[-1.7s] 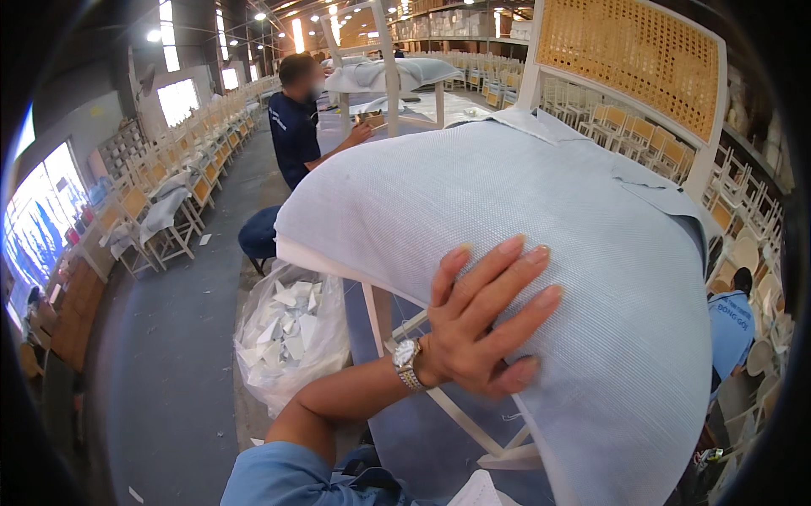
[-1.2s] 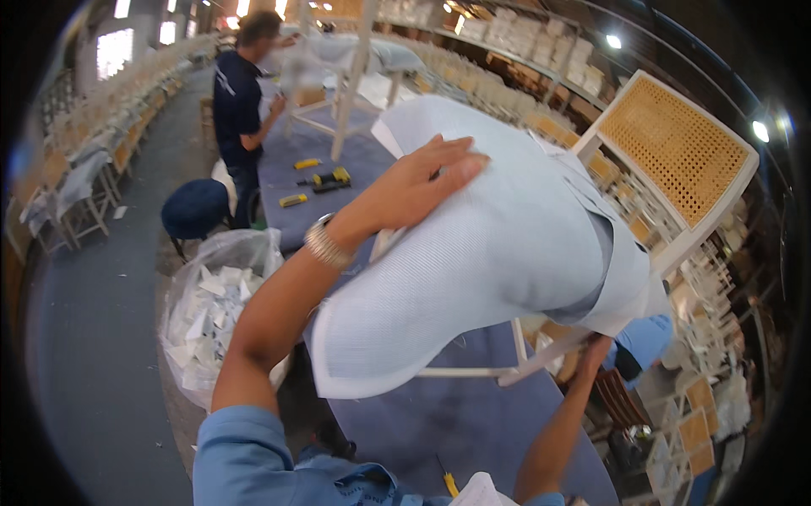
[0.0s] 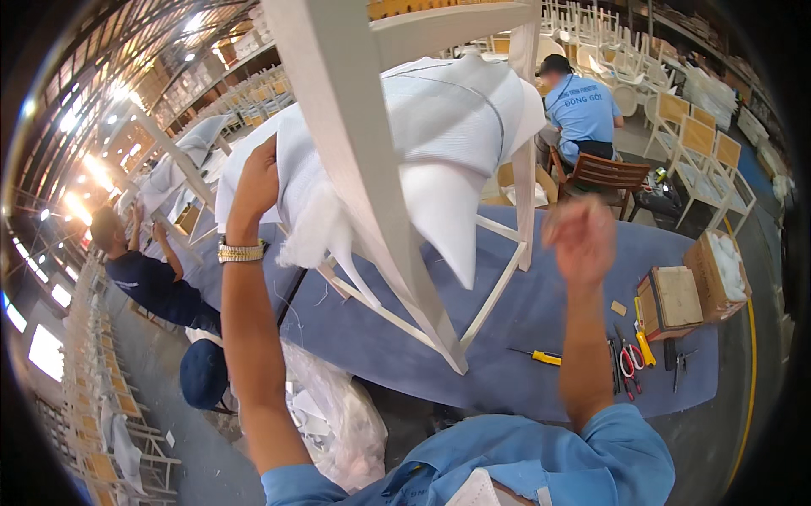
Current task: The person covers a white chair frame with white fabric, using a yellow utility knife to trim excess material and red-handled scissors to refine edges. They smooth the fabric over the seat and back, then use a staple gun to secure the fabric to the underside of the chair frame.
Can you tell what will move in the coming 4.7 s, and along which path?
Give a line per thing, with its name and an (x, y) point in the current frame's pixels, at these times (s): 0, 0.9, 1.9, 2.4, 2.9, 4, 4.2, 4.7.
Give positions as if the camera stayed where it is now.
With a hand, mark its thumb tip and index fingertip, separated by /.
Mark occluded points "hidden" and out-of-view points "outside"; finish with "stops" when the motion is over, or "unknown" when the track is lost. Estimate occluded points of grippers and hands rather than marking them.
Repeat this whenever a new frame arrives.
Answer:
white wooden chair with cane back: (393, 171) (396, 173) (396, 173) (396, 173) (396, 174) (418, 157) (431, 162) (429, 160)
white fabric seat cover: (393, 133) (392, 130) (382, 132) (396, 148) (381, 152) (429, 109) (433, 116) (440, 116)
left hand: (277, 146)/(287, 136) (305, 300)/(364, 290) (307, 323)/(297, 334) (348, 374)/(351, 371) (413, 296)/(383, 293) (257, 171)/(256, 161) (318, 148)/(316, 140) (377, 333)/(367, 286)
right hand: (579, 220)/(547, 213) (486, 269)/(430, 288) (500, 212)/(498, 199) (517, 206)/(511, 219) (531, 134)/(514, 141) (424, 78)/(428, 69) (443, 94)/(446, 83) (563, 270)/(547, 252)

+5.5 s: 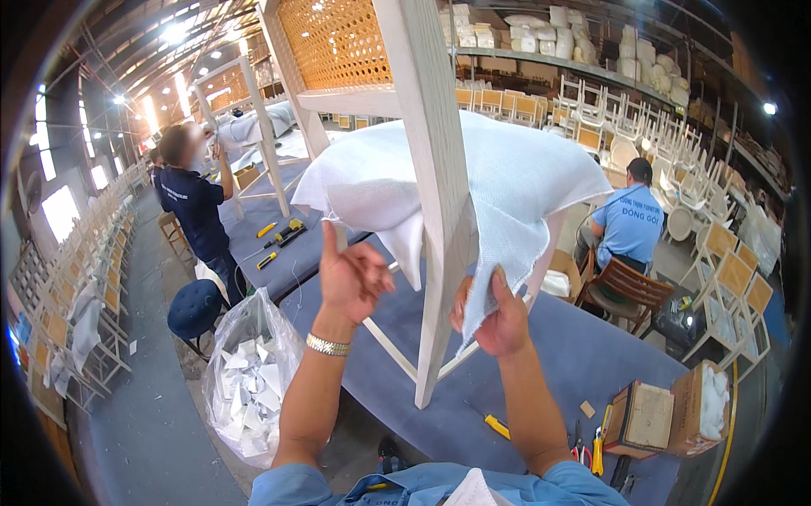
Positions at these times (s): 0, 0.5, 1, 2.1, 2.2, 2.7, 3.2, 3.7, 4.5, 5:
white wooden chair with cane back: (444, 202) (444, 202) (444, 202) (444, 202) (444, 202) (444, 202) (406, 221) (447, 220) (446, 237) (497, 213)
white fabric seat cover: (466, 171) (465, 170) (465, 174) (468, 183) (462, 184) (354, 180) (372, 187) (430, 186) (403, 203) (465, 184)
left hand: (321, 227)/(374, 250) (369, 240)/(376, 221) (329, 267)/(384, 275) (429, 333)/(412, 344) (421, 346)/(407, 356) (287, 346)/(302, 358) (233, 289)/(255, 297) (374, 255)/(373, 247) (347, 353)/(343, 342) outside
right hand: (505, 271)/(472, 286) (496, 284)/(468, 283) (474, 294)/(456, 288) (469, 351)/(473, 352) (475, 360)/(480, 362) (521, 338)/(521, 330) (452, 314)/(469, 311) (532, 302)/(545, 297) (590, 364)/(598, 354) (571, 331)/(581, 310)

